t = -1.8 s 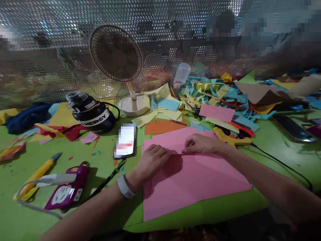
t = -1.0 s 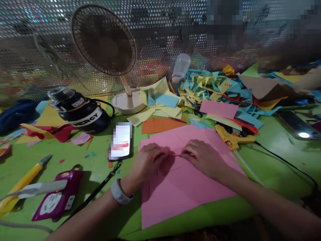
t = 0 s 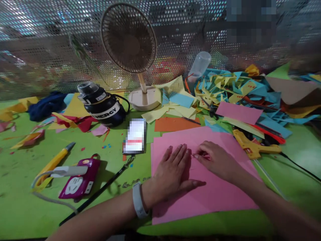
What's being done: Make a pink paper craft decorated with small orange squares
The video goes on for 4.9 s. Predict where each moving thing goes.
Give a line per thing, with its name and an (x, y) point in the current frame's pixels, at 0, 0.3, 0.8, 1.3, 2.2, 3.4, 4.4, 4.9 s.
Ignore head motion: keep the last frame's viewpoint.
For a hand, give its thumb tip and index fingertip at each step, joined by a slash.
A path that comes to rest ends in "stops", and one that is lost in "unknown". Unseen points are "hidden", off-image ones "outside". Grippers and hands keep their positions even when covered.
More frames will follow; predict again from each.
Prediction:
folded pink paper piece: (188, 151) (192, 151) (193, 151) (192, 150) (193, 152) (195, 152) (195, 152) (184, 154)
left hand: (200, 187)/(190, 151) (200, 186)/(195, 153) (196, 183)/(195, 155) (194, 182)/(194, 153) (187, 190)/(182, 153) (184, 189)/(183, 153) (195, 157)/(184, 168) (169, 158)/(151, 165)
right hand: (196, 155)/(196, 157) (202, 154)/(204, 157) (196, 166)/(194, 149) (189, 178)/(190, 153) (213, 170)/(217, 153) (214, 163)/(231, 170) (193, 159)/(207, 162) (194, 159)/(207, 162)

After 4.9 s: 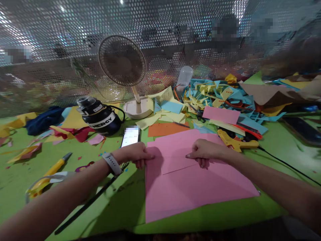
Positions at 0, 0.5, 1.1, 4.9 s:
folded pink paper piece: (175, 154) (175, 150) (175, 147) (178, 142)
left hand: (161, 159)/(144, 166) (170, 132)/(157, 144) (175, 133)/(171, 140) (178, 142)/(176, 148)
right hand: (184, 158)/(196, 160) (185, 156)/(191, 157) (196, 146)/(189, 138) (183, 139)/(183, 147)

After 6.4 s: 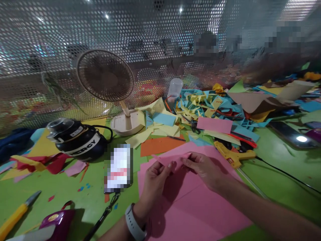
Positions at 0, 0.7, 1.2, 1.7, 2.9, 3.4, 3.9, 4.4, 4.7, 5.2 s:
folded pink paper piece: (176, 161) (174, 159) (172, 163) (172, 163) (171, 161) (170, 164) (185, 142) (169, 165) (170, 174) (177, 163)
left hand: (176, 163)/(174, 165) (173, 163)/(168, 169) (178, 165)/(172, 160) (180, 168)/(170, 155) (176, 172)/(170, 156) (179, 173)/(173, 158) (165, 155)/(164, 151) (168, 166)/(166, 168) (174, 173)/(166, 177) (176, 194)/(172, 160)

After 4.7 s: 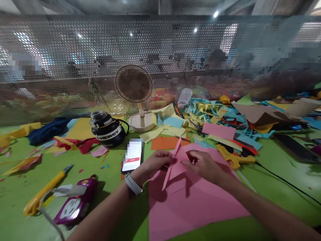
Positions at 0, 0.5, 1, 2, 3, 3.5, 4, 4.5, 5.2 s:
folded pink paper piece: (176, 163) (182, 156) (180, 160) (180, 160) (179, 156) (177, 154) (166, 151) stops
black-handled scissors: (200, 130) (200, 130) (200, 130) (200, 130) (203, 146) (194, 147) (191, 160) (187, 175) (188, 175)
small pink paper rectangle: (218, 131) (218, 131) (218, 131) (221, 124) (222, 133) stops
left hand: (179, 160)/(172, 164) (180, 177)/(178, 154) (176, 161)/(171, 160) (176, 161)/(172, 162) (173, 159)/(171, 154) (175, 162)/(174, 163) (166, 155)/(168, 164) (165, 153)/(167, 160) (165, 154)/(167, 159)
right hand: (183, 162)/(188, 163) (190, 156)/(201, 164) (214, 153)/(211, 158) (211, 131)/(210, 131) (196, 154)/(203, 147) (188, 152)/(195, 146) unknown

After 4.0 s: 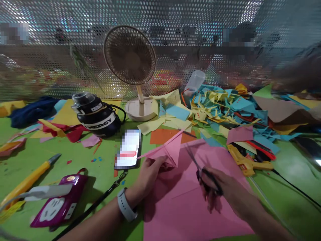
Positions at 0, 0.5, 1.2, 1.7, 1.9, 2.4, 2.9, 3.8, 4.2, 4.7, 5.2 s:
folded pink paper piece: (169, 150) (168, 148) (167, 148) (168, 147) (168, 148) (168, 147) (169, 148) (169, 149) (171, 149) (172, 150) (175, 153)
black-handled scissors: (198, 164) (192, 181) stops
left hand: (168, 155)/(169, 165) (167, 153)/(169, 161) (167, 153)/(169, 159) (168, 154)/(169, 160) (168, 155)/(170, 159) (169, 155)/(169, 160) (168, 154)/(171, 162) (169, 155)/(170, 163) (170, 156)/(171, 167) (172, 157)/(172, 169) (174, 160)/(172, 173)

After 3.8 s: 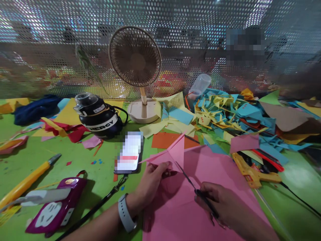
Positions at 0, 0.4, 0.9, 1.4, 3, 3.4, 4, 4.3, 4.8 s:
folded pink paper piece: (172, 155) (174, 156) (175, 157) (177, 160) (179, 164) (172, 162) (177, 163) (177, 170) (179, 175)
black-handled scissors: (196, 191) (196, 191) (197, 191) (196, 190) (196, 191) (203, 200) (219, 129) (215, 125) (210, 127)
small pink paper rectangle: (244, 143) (244, 143) (244, 143) (244, 143) (244, 143) (244, 143) (253, 145) (246, 143) (245, 146)
left hand: (171, 162)/(172, 170) (172, 164)/(173, 175) (174, 165)/(174, 177) (176, 168)/(174, 182) (178, 174)/(174, 189) (173, 167)/(172, 171) (179, 170)/(179, 174) (181, 179)/(180, 194) (180, 184)/(180, 204)
right hand: (189, 196)/(201, 203) (188, 197)/(201, 204) (188, 197)/(199, 203) (189, 196)/(196, 201) (188, 197)/(196, 199) (198, 209)/(202, 213) (206, 128)/(208, 133) (207, 126)/(207, 124) (230, 133)/(224, 128)

